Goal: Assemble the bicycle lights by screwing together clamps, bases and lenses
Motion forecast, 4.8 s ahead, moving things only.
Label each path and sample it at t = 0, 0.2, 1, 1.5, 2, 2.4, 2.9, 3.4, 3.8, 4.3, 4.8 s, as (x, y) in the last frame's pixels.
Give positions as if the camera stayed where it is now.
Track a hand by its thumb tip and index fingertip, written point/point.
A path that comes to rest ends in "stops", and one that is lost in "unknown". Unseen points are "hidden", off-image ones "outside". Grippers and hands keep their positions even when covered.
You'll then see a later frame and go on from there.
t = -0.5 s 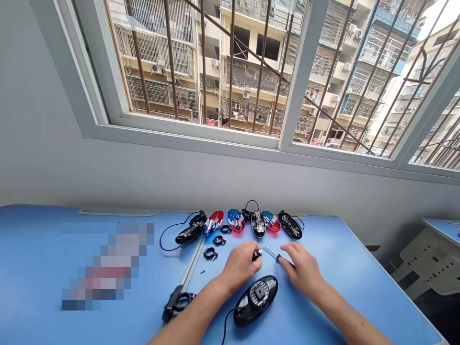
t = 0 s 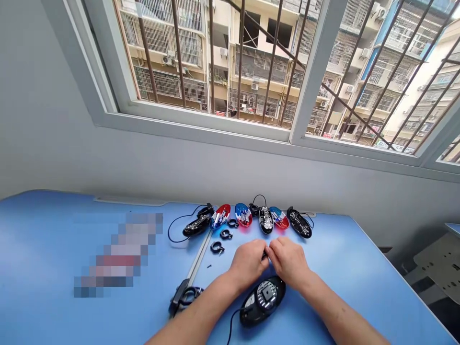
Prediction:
black ring clamp: (264, 254) hidden hidden hidden hidden hidden (248, 238) (230, 234) (200, 265) (209, 279) (210, 278)
small metal screw: hidden hidden hidden hidden (272, 249) (269, 255) (268, 258) (267, 266) (265, 271) stops
left hand: (263, 254)/(265, 258) (264, 255)/(265, 259) (262, 257)/(266, 260) (261, 260)/(266, 259) (259, 256)/(261, 257) (255, 254)/(257, 254) (249, 241)/(252, 241) (237, 242)/(243, 239) (208, 272)/(216, 254) (219, 279)/(204, 280) (220, 280)/(206, 277)
right hand: (270, 247)/(272, 255) (271, 249)/(273, 256) (272, 253)/(274, 259) (275, 256)/(271, 259) (276, 251)/(274, 254) (273, 257)/(270, 260) (273, 260)/(269, 260) (271, 266)/(269, 268) (270, 271)/(269, 275) stops

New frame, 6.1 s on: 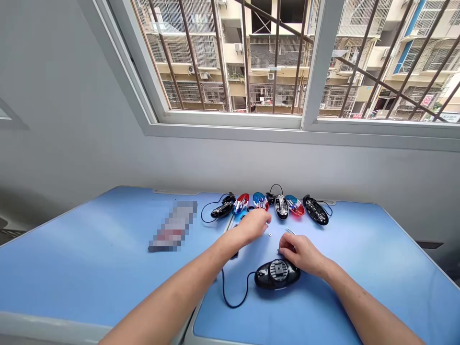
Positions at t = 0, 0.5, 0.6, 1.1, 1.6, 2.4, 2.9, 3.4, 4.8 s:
black ring clamp: (234, 255) (233, 254) (233, 254) (231, 254) (234, 253) (232, 244) stops
left hand: (265, 227)/(269, 229) (278, 236)/(278, 231) (270, 234)/(272, 234) (220, 249)/(229, 254) (222, 254)/(229, 264) (217, 247)/(222, 257) (225, 238)/(228, 245) (228, 239)/(232, 246) (226, 247)/(236, 242)
right hand: (283, 251)/(282, 254) (283, 251)/(283, 254) (283, 251)/(283, 254) (283, 252)/(284, 256) (283, 251)/(284, 255) (284, 252)/(285, 256) (283, 252)/(284, 256) (283, 252)/(285, 256) (238, 240)/(233, 243)

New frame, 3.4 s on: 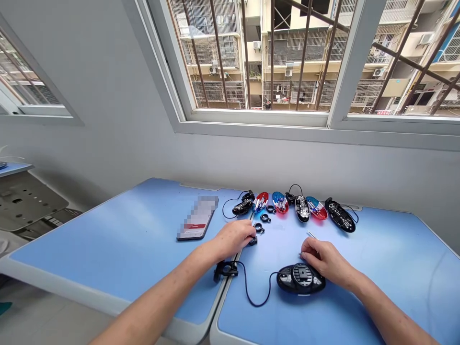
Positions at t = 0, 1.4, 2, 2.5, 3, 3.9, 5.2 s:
black oval bicycle light with wired switch: (301, 279) (301, 279) (301, 279) (301, 279) (301, 279) (321, 271) (323, 272)
left hand: (248, 235)/(252, 243) (247, 242)/(255, 239) (244, 241)/(254, 240) (236, 237)/(250, 232) (219, 256)/(231, 240) (265, 264)/(278, 247) (282, 259)/(296, 243)
right hand: (304, 254)/(307, 259) (258, 238)/(253, 240) (261, 237)/(255, 239) (286, 234)/(284, 235) (306, 308)/(293, 255) (324, 288)/(315, 256) (329, 293)/(320, 253)

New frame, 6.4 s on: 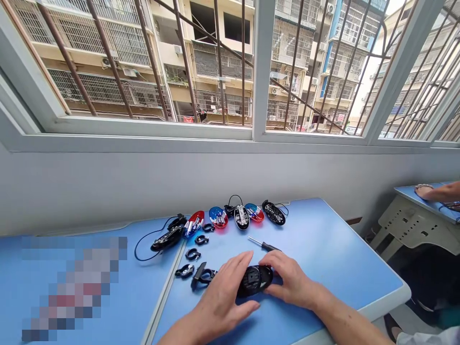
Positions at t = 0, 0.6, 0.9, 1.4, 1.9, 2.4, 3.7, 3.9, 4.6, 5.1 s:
black-handled screwdriver: (266, 246) (266, 249) (271, 248) (280, 223) (278, 226) (277, 228) (276, 230) (276, 233) (268, 239) (265, 239)
black oval bicycle light with wired switch: (252, 280) (256, 286) (264, 296) (257, 281) (261, 268) (258, 268) (255, 269) (250, 271) stops
left hand: (245, 299)/(255, 256) (262, 303)/(258, 284) (276, 316)/(267, 291) (269, 295)/(262, 279) (269, 286)/(263, 261) (191, 292)/(208, 280) (244, 285)/(259, 263) (237, 289)/(257, 263) (249, 282)/(256, 260) (248, 281)/(256, 255)
right hand: (268, 290)/(259, 270) (270, 252)/(270, 251) (273, 249)/(273, 250) (280, 216)/(282, 212) (280, 220)/(282, 212) (278, 221)/(281, 214) (279, 226)/(280, 215) (280, 233)/(280, 217) (274, 240)/(271, 224) (273, 242)/(268, 225)

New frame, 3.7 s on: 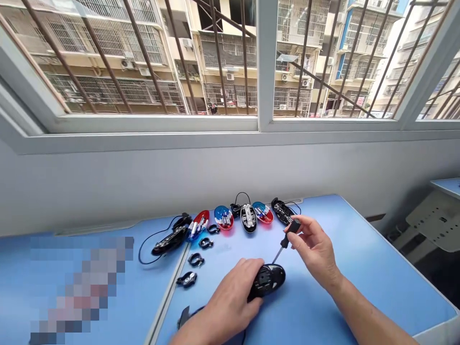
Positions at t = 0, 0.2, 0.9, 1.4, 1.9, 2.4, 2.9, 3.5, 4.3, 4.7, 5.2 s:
black-handled screwdriver: (287, 240) (286, 246) (277, 254) (274, 255) (275, 257) (276, 257) stops
left hand: (249, 301)/(267, 274) (241, 304)/(265, 274) (256, 296)/(263, 270) (255, 294)/(264, 263) (255, 295)/(263, 265) (256, 293)/(261, 273) (255, 292)/(261, 273) (255, 292)/(262, 272) stops
right hand: (290, 234)/(291, 219) (291, 244)/(291, 225) (284, 252)/(280, 234) (282, 255)/(276, 235) (277, 259)/(273, 245) (281, 256)/(275, 247) (279, 250)/(277, 239) (281, 252)/(280, 241) (280, 252)/(274, 238) (282, 253)/(276, 237) (280, 253)/(281, 243)

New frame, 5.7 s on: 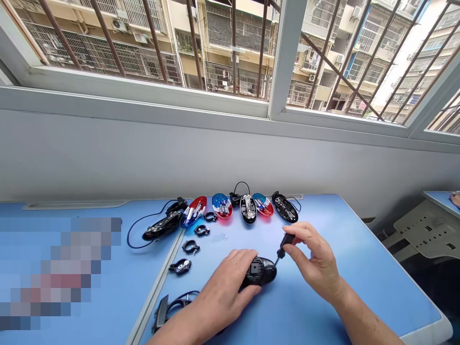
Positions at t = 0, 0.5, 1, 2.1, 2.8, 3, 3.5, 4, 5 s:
right hand: (290, 244)/(282, 231) (286, 252)/(284, 241) (290, 253)/(283, 244) (284, 252)/(285, 239) (288, 255)/(283, 243) (287, 258)/(283, 242) (291, 255)/(286, 240) (290, 255)/(287, 243) (284, 258)/(282, 245)

